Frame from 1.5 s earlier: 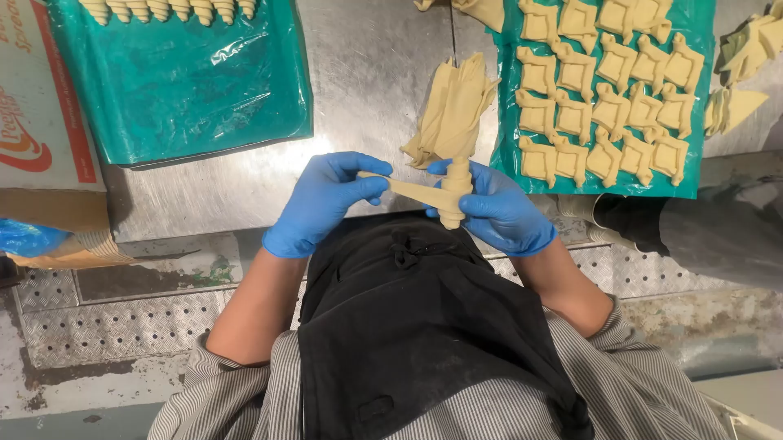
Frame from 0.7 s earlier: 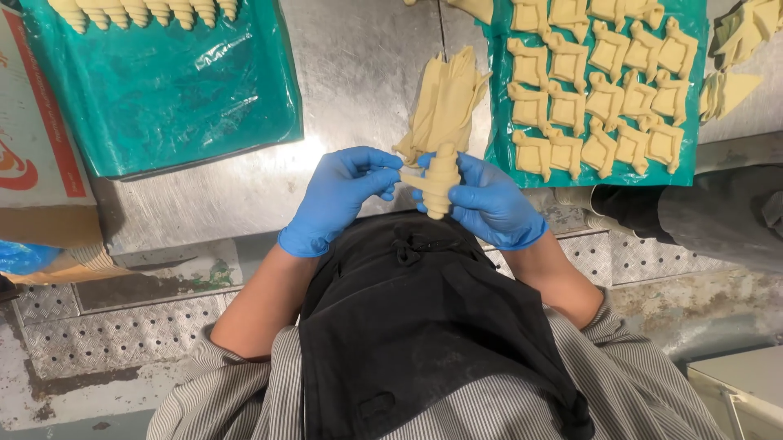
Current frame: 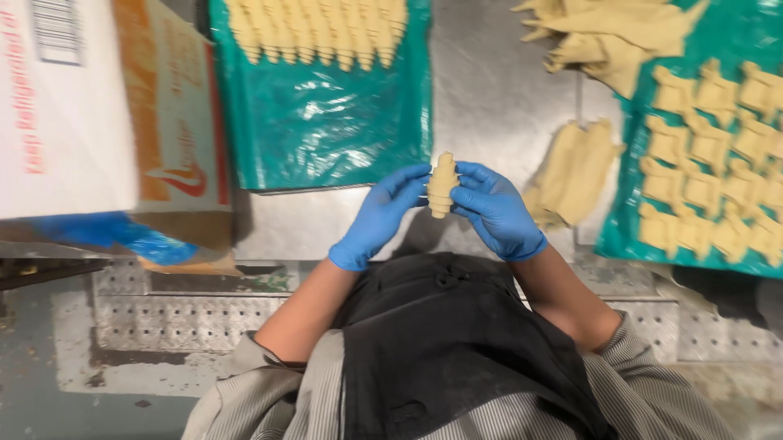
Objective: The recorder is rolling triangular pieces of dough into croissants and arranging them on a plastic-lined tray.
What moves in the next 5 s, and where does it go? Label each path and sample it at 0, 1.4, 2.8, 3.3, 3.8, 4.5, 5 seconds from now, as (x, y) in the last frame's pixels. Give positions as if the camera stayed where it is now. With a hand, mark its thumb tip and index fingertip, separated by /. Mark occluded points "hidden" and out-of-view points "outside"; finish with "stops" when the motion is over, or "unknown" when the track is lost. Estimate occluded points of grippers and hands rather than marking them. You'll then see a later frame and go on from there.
croissant dough piece: (442, 185) (216, 64) (229, 61) stops
croissant dough piece: hidden hidden (637, 218) (588, 205) (499, 181) (448, 167) (445, 143)
left hand: (421, 186)/(428, 167) (233, 63)/(199, 48) (506, 188)/(489, 153) (592, 215)/(589, 213) (492, 231)/(487, 233) (463, 242)/(466, 201) (461, 244)/(464, 202)
right hand: (456, 190)/(447, 166) (430, 204)/(435, 195) (658, 227)/(646, 223) (621, 202)/(612, 191) (503, 166)/(487, 161) (444, 139)/(437, 142) (443, 63)/(439, 69)

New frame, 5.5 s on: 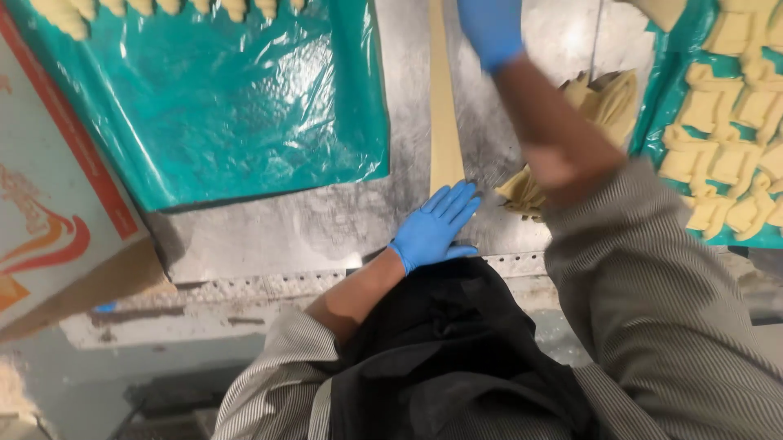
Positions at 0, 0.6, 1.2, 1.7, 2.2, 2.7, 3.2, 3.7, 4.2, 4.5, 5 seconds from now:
croissant dough piece: (444, 128) (464, 167) (464, 168) (458, 167) (464, 176) (469, 172) (472, 144) (490, 238) (528, 360) (535, 373) (534, 377)
left hand: (473, 254)/(475, 202) (458, 243)/(457, 216) (458, 249)/(462, 238) (461, 274)/(455, 234) (456, 262)/(453, 228) (454, 257)/(444, 227) (429, 256)/(410, 226) (458, 244)/(448, 205) (488, 370)/(480, 345) (485, 390)/(475, 363) (486, 383)/(475, 360)

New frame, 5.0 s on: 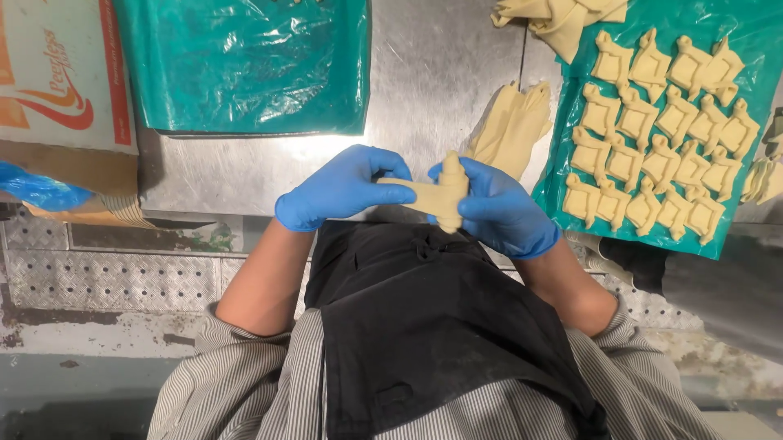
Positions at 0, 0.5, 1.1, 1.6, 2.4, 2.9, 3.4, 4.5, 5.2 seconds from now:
croissant dough piece: (445, 194) (452, 189) (442, 183) (381, 162) (331, 119) (361, 40) outside outside outside
left hand: (407, 200)/(401, 195) (411, 190)/(412, 184) (390, 179)/(398, 167) (333, 156)/(336, 148) (309, 102)/(309, 96) (329, 33)/outside (304, 24)/outside (475, 132)/(463, 88) (489, 158)/(476, 120)
right hand: (464, 207)/(436, 171) (472, 202)/(438, 173) (460, 197)/(430, 164) (382, 164)/(364, 137) (332, 99)/(323, 85) (356, 34)/(364, 24) (319, 26)/outside (559, 155)/(569, 141) (579, 155)/(585, 152)

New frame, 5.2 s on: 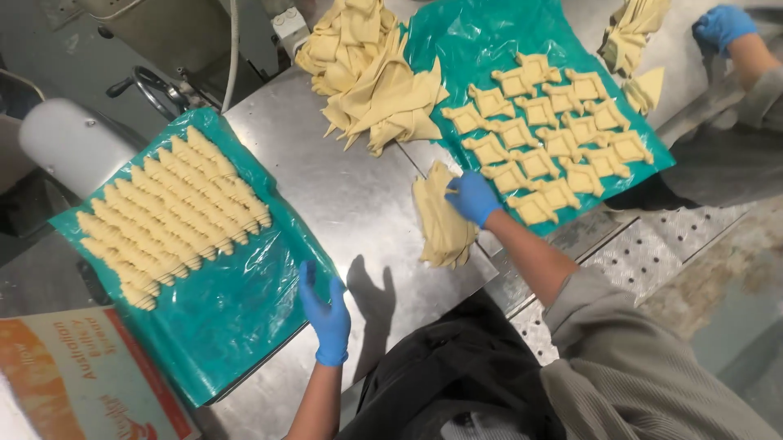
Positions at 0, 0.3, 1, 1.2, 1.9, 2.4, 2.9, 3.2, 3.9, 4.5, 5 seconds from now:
croissant dough piece: (443, 202) (429, 208) (365, 299) (364, 286) (344, 299) (328, 274) (320, 258) (324, 252) (329, 247) (337, 249) (323, 246)
left hand: (336, 283)/(306, 266) (322, 277)/(302, 257) (350, 271)/(386, 284) (349, 277)/(372, 274) (306, 309)/(307, 302) (372, 329)/(360, 290) (370, 329)/(362, 290) (333, 308)/(312, 286) (346, 302)/(342, 293) (359, 322)/(349, 294) (345, 312)/(335, 288)
right hand: (447, 197)/(451, 191) (432, 202)/(436, 191) (370, 321)/(370, 300) (390, 260)/(388, 272) (332, 271)/(327, 273) (310, 243)/(308, 245) (293, 192)/(296, 186) (345, 272)/(346, 257) (364, 290)/(354, 281) (367, 322)/(357, 292) (351, 312)/(341, 282)

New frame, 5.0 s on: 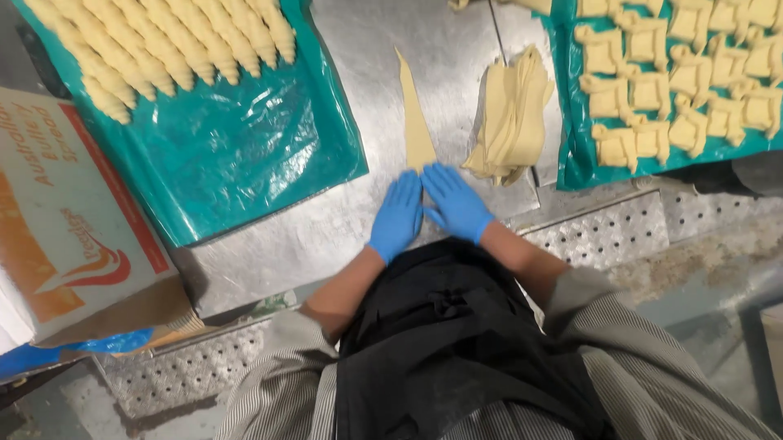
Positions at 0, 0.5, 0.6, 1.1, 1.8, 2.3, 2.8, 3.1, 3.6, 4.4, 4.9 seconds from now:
croissant dough piece: (417, 128) (416, 131) (414, 132) (416, 151) (514, 219) (579, 232) (664, 236) (706, 242) (692, 234) (623, 220) (425, 192)
left hand: (419, 211)/(415, 181) (381, 230)/(362, 200) (376, 227)/(355, 199) (380, 194)/(357, 168) (459, 226)/(462, 215) (535, 213)/(543, 200) (621, 205)/(634, 186) (668, 222)/(673, 205) (669, 214)/(676, 196) (612, 221)/(619, 206) (402, 227)/(406, 188)
right hand: (425, 213)/(425, 178) (408, 216)/(410, 175) (411, 218)/(410, 178) (417, 155)/(408, 139) (555, 237)/(517, 195) (649, 262)/(603, 209) (747, 278)/(695, 200) outside/(734, 200) (759, 272)/(711, 207) (683, 253)/(637, 197) (432, 217)/(426, 178)

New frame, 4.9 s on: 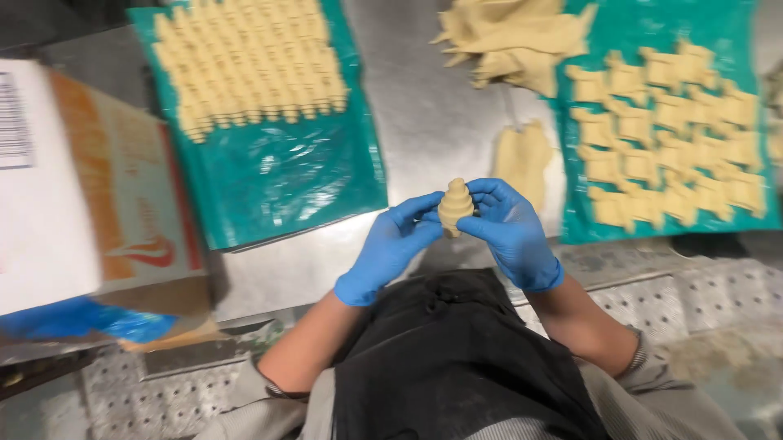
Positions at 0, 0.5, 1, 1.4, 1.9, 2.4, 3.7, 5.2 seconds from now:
croissant dough piece: (455, 207) (221, 158) (189, 124) (200, 131) (230, 140) stops
flat dough triangle: hidden hidden hidden hidden (549, 163) (584, 181) (485, 200) (445, 185)
left hand: (438, 225)/(442, 197) (235, 162)/(221, 161) (209, 130)/(183, 118) (217, 134)/(181, 117) (300, 147)/(260, 131) (467, 186)/(447, 155) (458, 251)/(473, 253) (458, 275)/(454, 230)
right hand: (462, 221)/(458, 191) (357, 204)/(355, 182) (380, 204)/(381, 194) (383, 224)/(386, 217) (527, 200)/(542, 193) (583, 207)/(596, 198) (492, 197)/(477, 194) unknown

